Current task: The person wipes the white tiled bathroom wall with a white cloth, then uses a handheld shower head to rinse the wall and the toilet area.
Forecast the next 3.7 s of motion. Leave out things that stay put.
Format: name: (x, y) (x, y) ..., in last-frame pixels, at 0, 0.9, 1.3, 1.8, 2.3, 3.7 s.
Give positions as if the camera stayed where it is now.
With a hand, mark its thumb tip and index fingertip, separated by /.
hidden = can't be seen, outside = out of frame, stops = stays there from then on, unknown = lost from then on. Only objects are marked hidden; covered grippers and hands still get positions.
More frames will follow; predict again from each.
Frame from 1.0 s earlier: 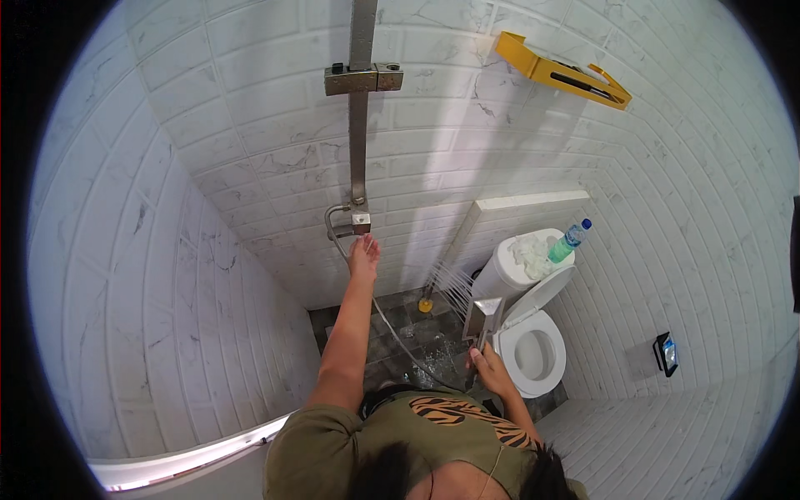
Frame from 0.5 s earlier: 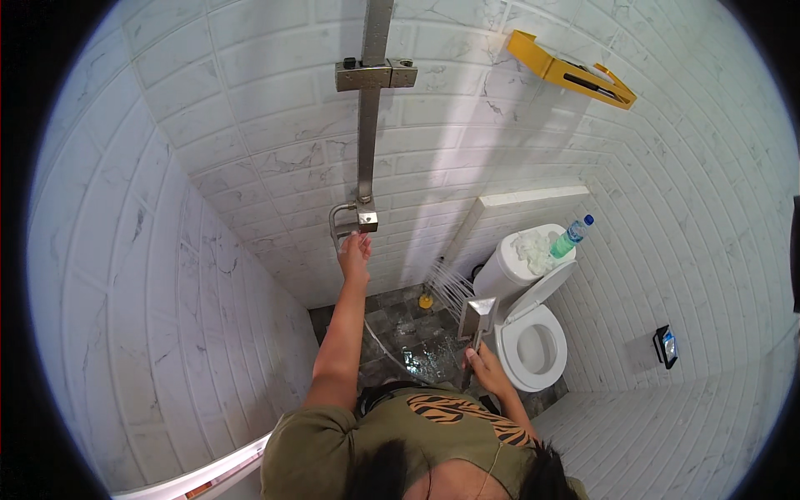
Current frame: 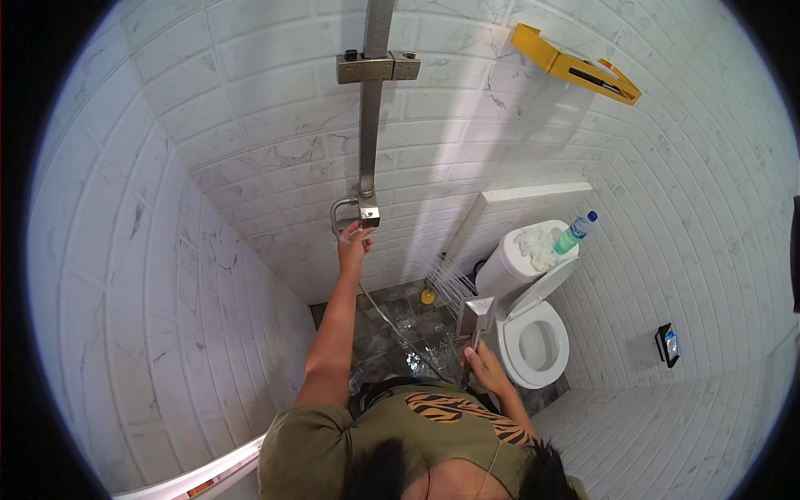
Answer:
chrome handheld shower head: (475, 325) (506, 307) (510, 303) (512, 300) (519, 291) outside
chrome shower faucet handle: (369, 217) (362, 216) (359, 225) (353, 217) (351, 213) (359, 215)
left hand: (362, 227)/(360, 223) (365, 229)/(354, 211) (367, 227)/(351, 217) (351, 211)/(359, 222) (346, 214)/(363, 223) (382, 284)/(385, 283)
right hand: (468, 349)/(467, 351) (506, 330)/(503, 333) (509, 327)/(506, 330) (513, 325)/(510, 328) (521, 318)/(518, 318) (399, 13)/(404, 18)

